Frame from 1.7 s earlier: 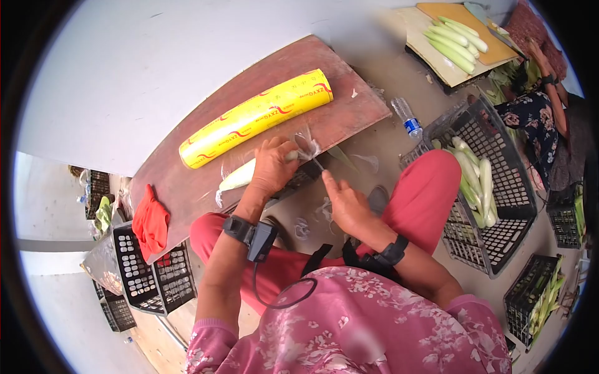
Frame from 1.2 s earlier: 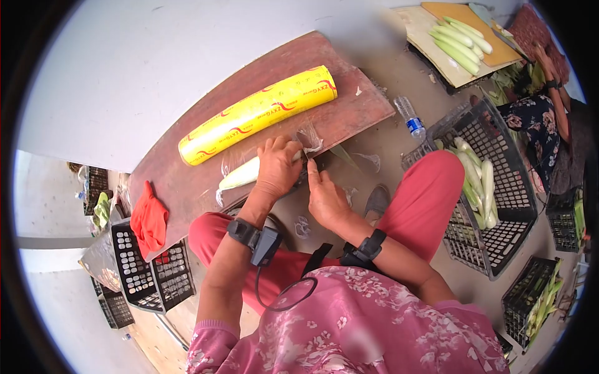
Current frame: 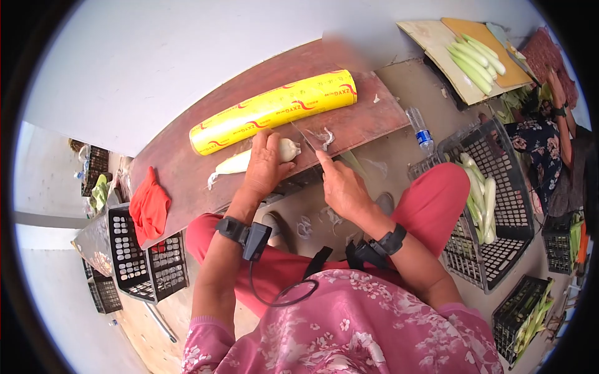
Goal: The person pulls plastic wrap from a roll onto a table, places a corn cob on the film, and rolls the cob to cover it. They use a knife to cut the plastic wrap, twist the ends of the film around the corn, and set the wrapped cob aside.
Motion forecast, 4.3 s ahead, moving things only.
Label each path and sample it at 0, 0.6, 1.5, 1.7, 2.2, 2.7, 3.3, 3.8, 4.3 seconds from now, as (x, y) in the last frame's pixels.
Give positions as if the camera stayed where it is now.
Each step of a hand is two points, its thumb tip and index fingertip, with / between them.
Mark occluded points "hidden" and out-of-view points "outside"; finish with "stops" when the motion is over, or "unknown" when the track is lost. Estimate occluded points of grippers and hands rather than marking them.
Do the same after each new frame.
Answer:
plastic-wrapped corn cob: (256, 157) (260, 173) (256, 176) (253, 177) (254, 176) (254, 177) (255, 177) (246, 185) (242, 191)
knife with pink handle: (315, 150) (313, 156) (263, 155) (259, 158) (249, 160) (247, 162) (283, 158) (332, 162) (243, 169)
left hand: (290, 165)/(281, 136) (291, 185)/(288, 157) (289, 192)/(278, 166) (285, 190)/(274, 163) (281, 189)/(272, 164) (279, 189)/(272, 164) (273, 190)/(264, 164) (262, 198)/(253, 174) (255, 203)/(250, 186)
right hand: (329, 179)/(323, 152) (333, 170)/(322, 152) (279, 154)/(270, 147) (277, 157)/(267, 152) (267, 155)/(256, 152) (270, 157)/(255, 156) (302, 157)/(286, 155) (368, 164)/(348, 160) (264, 170)/(250, 164)

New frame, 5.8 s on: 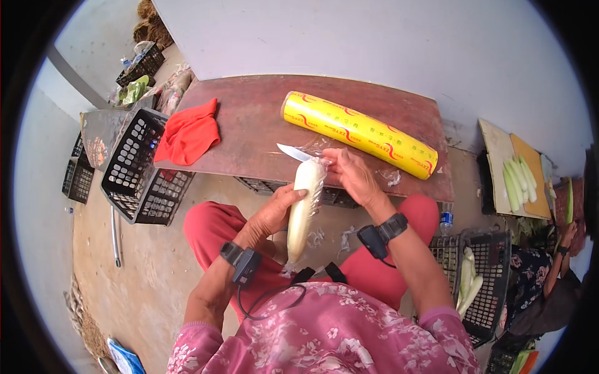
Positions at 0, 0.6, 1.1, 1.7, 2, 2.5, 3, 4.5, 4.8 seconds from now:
plastic-wrapped corn cob: (304, 206) (307, 200) (301, 194) (295, 191) (292, 194) (288, 191) (286, 188) (288, 181) (294, 189)
left hand: (305, 191)/(317, 189) (307, 181)/(315, 176) (286, 168)/(304, 168) (279, 165)/(295, 169) (268, 161)/(295, 171) (261, 161)/(288, 169) (257, 160)/(282, 164) (280, 164)/(288, 163) (291, 172)/(292, 168)
right hand: (342, 152)/(323, 156) (312, 175)/(324, 183) (305, 191)/(316, 195) (314, 192)/(320, 192) (325, 207)/(326, 213) (314, 209)/(326, 220) (325, 208)/(336, 220) (308, 217)/(308, 184) (314, 216)/(317, 192)

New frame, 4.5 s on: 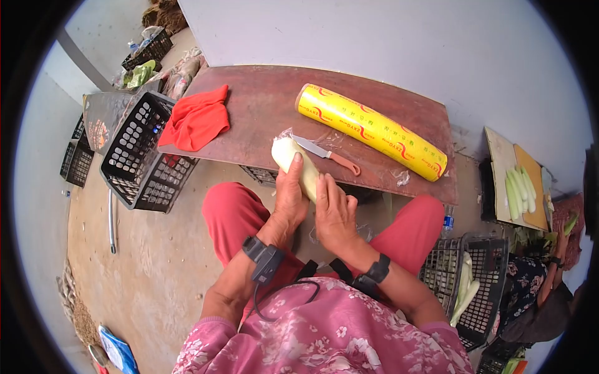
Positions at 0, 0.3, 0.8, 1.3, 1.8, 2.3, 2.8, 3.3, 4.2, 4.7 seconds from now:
plastic-wrapped corn cob: (302, 173) (308, 182) (338, 205) (343, 220) (349, 220) (342, 237) (334, 240) (315, 250) (313, 249) (310, 252)
left hand: (296, 155)/(303, 155) (307, 164)/(307, 161) (310, 172)/(319, 176) (305, 186)/(308, 193) (332, 228)/(343, 202) (328, 245)/(320, 235) (345, 257)/(345, 232) (318, 270)/(329, 256) (336, 231)/(341, 232) (335, 225)/(340, 227)
right hand: (320, 211)/(324, 178) (325, 211)/(331, 186) (368, 224)/(364, 195) (385, 228)/(374, 206) (384, 232)/(375, 210) (382, 238)/(372, 221) (371, 226)/(371, 219) (400, 202)/(401, 193) (340, 211)/(332, 212) (365, 201)/(363, 195)

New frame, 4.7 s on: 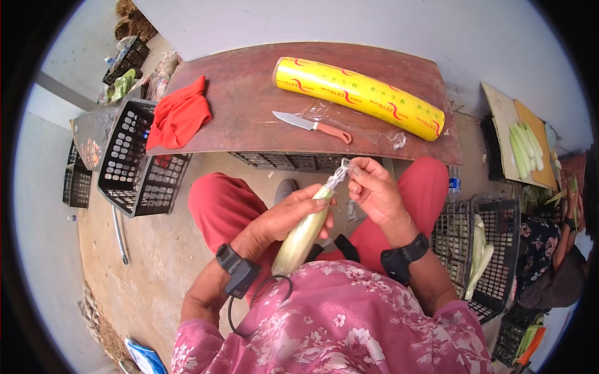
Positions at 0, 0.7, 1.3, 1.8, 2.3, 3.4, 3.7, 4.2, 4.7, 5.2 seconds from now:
left hand: (325, 200)/(333, 201) (326, 203)/(338, 201) (334, 210)/(340, 204) (336, 211)/(344, 203) (334, 207)/(342, 204) (339, 200)/(345, 203) (342, 202)/(348, 205) (341, 200)/(346, 204) (338, 194)/(340, 206) (336, 190)/(340, 199)
right hand: (357, 170)/(354, 163) (342, 178)/(341, 179) (337, 186)/(341, 174) (359, 171)/(361, 176) (343, 186)/(339, 183) (354, 173)/(357, 180) (364, 170)/(364, 179) (344, 192)/(340, 178) (355, 186)/(354, 187) (364, 187)/(355, 169)

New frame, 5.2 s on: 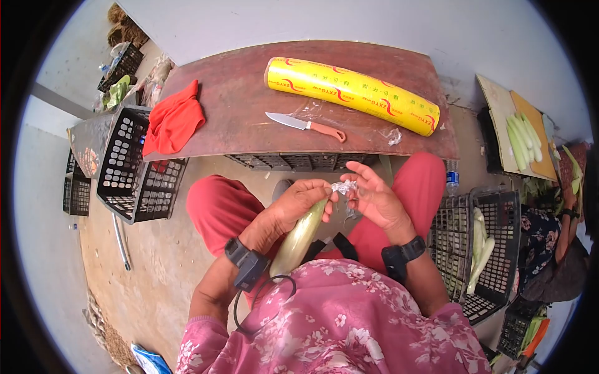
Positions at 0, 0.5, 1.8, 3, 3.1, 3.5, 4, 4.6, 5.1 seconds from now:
plastic-wrapped corn cob: (299, 237) (301, 236) (288, 204) (286, 202) (287, 201) (280, 200) (276, 192) (278, 182) (289, 175)
knife with pink handle: (308, 125) (308, 125) (307, 125) (307, 150) (306, 149) (308, 151) (342, 160) (343, 141) (348, 117)
left hand: (330, 190)/(334, 199) (332, 187)/(335, 203) (307, 180)/(303, 179) (305, 181)/(291, 171) (305, 180)/(292, 167) (294, 173)/(285, 157) (280, 163)/(274, 160) (266, 146)/(266, 150) (279, 143)/(276, 147)
right hand: (358, 186)/(349, 168) (337, 179)/(334, 187) (325, 135)/(329, 125) (323, 166)/(313, 147) (324, 168)/(310, 146) (335, 175)/(314, 150) (351, 178)/(347, 155) (354, 154)/(349, 142) (295, 206)/(315, 165)

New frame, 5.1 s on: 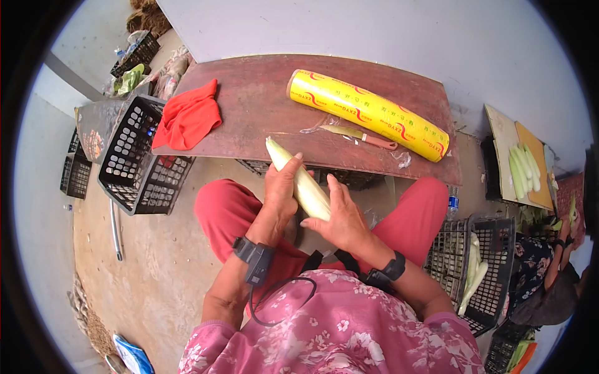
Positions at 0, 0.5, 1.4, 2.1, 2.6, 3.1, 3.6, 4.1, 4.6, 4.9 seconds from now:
plastic-wrapped corn cob: (305, 187) (315, 194) (352, 202) (357, 175) (359, 178) (365, 179) (368, 178) (374, 181) (368, 182) (380, 179)
left hand: (299, 155)/(294, 158) (276, 140)/(302, 146) (302, 115)/(326, 128) (335, 128)/(355, 140) (337, 129)/(360, 136) (335, 132)/(356, 141) (336, 133)/(358, 142) (338, 136)/(360, 144) (348, 130)/(366, 137) (363, 134)/(376, 144)
right hand: (309, 218)/(332, 181) (336, 218)/(319, 213) (371, 230)/(354, 222) (405, 216)/(406, 202) (375, 224)/(384, 220) (384, 214)/(398, 209) (394, 215)/(398, 215) (399, 213)/(415, 206) (402, 217)/(404, 211) (382, 221)/(427, 184)

